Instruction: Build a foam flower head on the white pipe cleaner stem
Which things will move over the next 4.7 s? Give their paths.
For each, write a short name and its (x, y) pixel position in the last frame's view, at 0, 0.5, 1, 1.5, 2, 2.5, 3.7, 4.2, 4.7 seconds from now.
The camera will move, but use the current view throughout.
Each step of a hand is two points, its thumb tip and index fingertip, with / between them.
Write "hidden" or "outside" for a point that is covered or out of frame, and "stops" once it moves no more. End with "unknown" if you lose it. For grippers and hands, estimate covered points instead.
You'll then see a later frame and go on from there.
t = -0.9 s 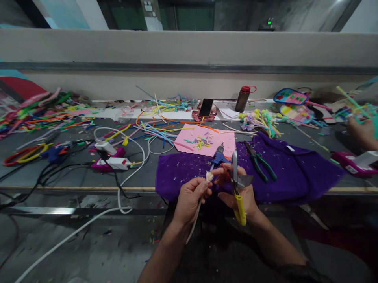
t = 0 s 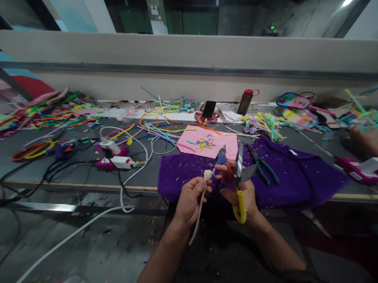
white pipe cleaner with flower bud: (203, 198) (192, 193) (200, 188) (207, 191) (208, 197) (208, 194) (206, 197) (194, 195) (196, 199)
scissors with yellow and red handles: (239, 184) (217, 190) (216, 178) (214, 174) (211, 178) (214, 176) (212, 178) (253, 172) (276, 169)
left hand: (206, 180)/(209, 184) (189, 177)/(192, 178) (195, 172)/(200, 167) (195, 173)/(204, 171) (202, 177)/(203, 176) (202, 177)/(205, 176) (203, 179)/(205, 180) (190, 180)/(191, 182) (194, 177)/(195, 181)
right hand: (221, 189)/(230, 165) (213, 207)/(216, 173) (202, 188)/(210, 165) (204, 186)/(208, 167) (202, 191)/(206, 172) (204, 189)/(208, 170) (203, 190)/(205, 173) unknown

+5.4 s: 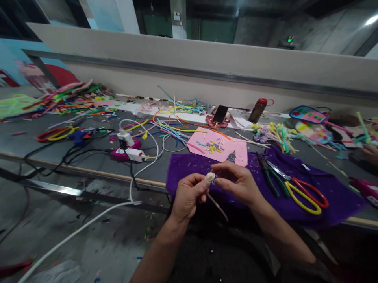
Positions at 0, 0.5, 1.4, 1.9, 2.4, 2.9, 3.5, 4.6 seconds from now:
white pipe cleaner with flower bud: (210, 196) (211, 195) (211, 204) (209, 204) (201, 209) (203, 200) (192, 201) (196, 203)
left hand: (210, 180)/(208, 183) (212, 182)/(210, 185) (217, 188)/(215, 186) (215, 182)/(213, 180) (212, 179)/(214, 181) (211, 177)/(209, 180) (205, 175)/(203, 177) (213, 180)/(211, 185)
right hand: (216, 182)/(212, 169) (215, 186)/(211, 171) (216, 179)/(214, 179) (214, 177)/(211, 173) (212, 177)/(209, 172) (232, 162)/(229, 159) (222, 171)/(226, 185) (215, 185)/(212, 176)

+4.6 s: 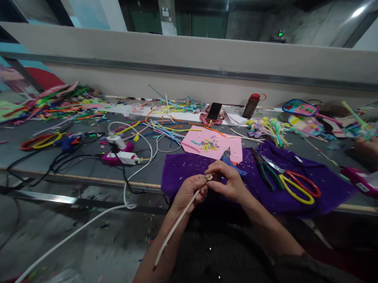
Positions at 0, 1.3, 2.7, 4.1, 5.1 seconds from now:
white pipe cleaner with flower bud: (190, 204) (217, 189) (208, 193) (204, 173) (199, 191)
left hand: (207, 179)/(206, 184) (196, 167)/(198, 172) (203, 175)/(203, 179) (204, 179)/(202, 178) (200, 177)/(199, 178)
right hand: (209, 184)/(206, 175) (208, 173)/(210, 175) (215, 172)/(221, 187) (208, 176)/(206, 177) (218, 185)/(217, 189)

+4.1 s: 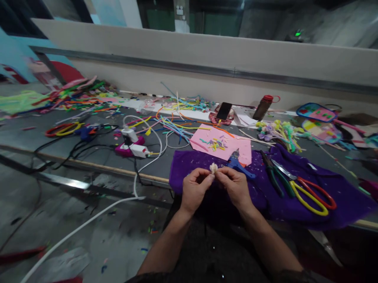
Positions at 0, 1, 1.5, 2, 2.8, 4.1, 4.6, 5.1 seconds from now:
white pipe cleaner with flower bud: (213, 171) (207, 188) (211, 188) (212, 188) (216, 182) (223, 181) (219, 180) (223, 185)
scissors with yellow and red handles: (297, 181) (297, 181) (297, 181) (297, 181) (297, 181) (298, 178) (300, 180) (325, 181)
left hand: (213, 177)/(211, 176) (210, 175)/(208, 175) (214, 175)/(211, 175) (214, 174)/(212, 175) (217, 170)/(215, 171) (224, 168)/(221, 169) (220, 168)/(217, 169) (218, 167)/(218, 171)
right hand: (217, 174)/(215, 176) (227, 184)/(225, 188) (232, 191)/(234, 187) (235, 191)/(234, 191) (242, 198)/(238, 198) (305, 192)/(302, 179) (311, 191)/(305, 174) (321, 192)/(330, 173)

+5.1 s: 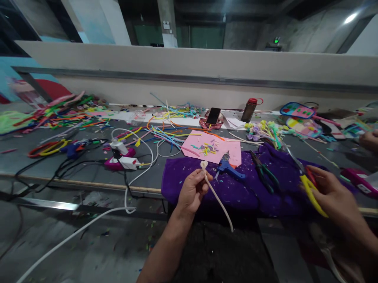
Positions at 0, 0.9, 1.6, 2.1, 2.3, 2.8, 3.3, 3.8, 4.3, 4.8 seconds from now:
white pipe cleaner with flower bud: (213, 189) (207, 189) (206, 191) (206, 192) (206, 192) (206, 191) (206, 193) (205, 189) (206, 190) (201, 196)
scissors with yellow and red handles: (304, 175) (224, 193) (216, 197) (218, 196) (218, 196) (218, 196) (221, 194) (221, 197) stops
left hand: (206, 172)/(207, 176) (205, 179)/(205, 180) (204, 181)/(205, 178) (204, 180)/(206, 179) (204, 180)/(205, 180) (203, 180)/(205, 180) (202, 179)/(204, 177) (202, 178)/(203, 179) (204, 179)/(203, 180) (205, 182)/(202, 182)
right hand: (304, 186)/(310, 166) (220, 212)/(223, 183) (215, 209)/(217, 180) (215, 210)/(217, 182) (215, 209)/(217, 183) (215, 209)/(217, 184) (219, 204)/(221, 182) (220, 210)/(221, 186) stops

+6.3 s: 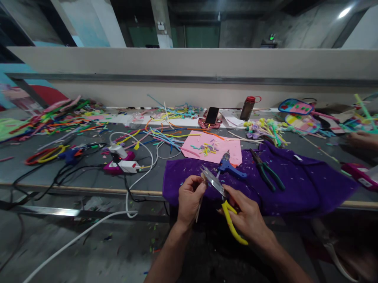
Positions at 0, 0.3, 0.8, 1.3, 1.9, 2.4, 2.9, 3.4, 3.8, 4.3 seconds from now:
white pipe cleaner with flower bud: (200, 200) (200, 200) (205, 194) (197, 203) (199, 205) (199, 204) (201, 204) (215, 203) (222, 204) (211, 205)
scissors with yellow and red handles: (224, 199) (224, 199) (234, 196) (226, 202) (223, 200) (222, 200) (239, 192) (227, 170) (227, 171) (229, 173)
left hand: (206, 185)/(203, 183) (205, 184)/(202, 183) (203, 179)/(201, 179) (203, 181)/(199, 182) (206, 184)/(201, 184) (206, 183)/(200, 184) (207, 180)/(202, 182) (218, 172)/(213, 175) (217, 172)/(218, 171) (211, 172)/(214, 175)
right hand: (223, 210)/(224, 187) (224, 209)/(223, 188) (229, 208)/(230, 186) (224, 214)/(224, 190) (224, 211)/(223, 189) (227, 211)/(224, 190) (227, 205)/(228, 188) (216, 179)/(219, 167) (218, 180)/(216, 181) (224, 181)/(221, 172)

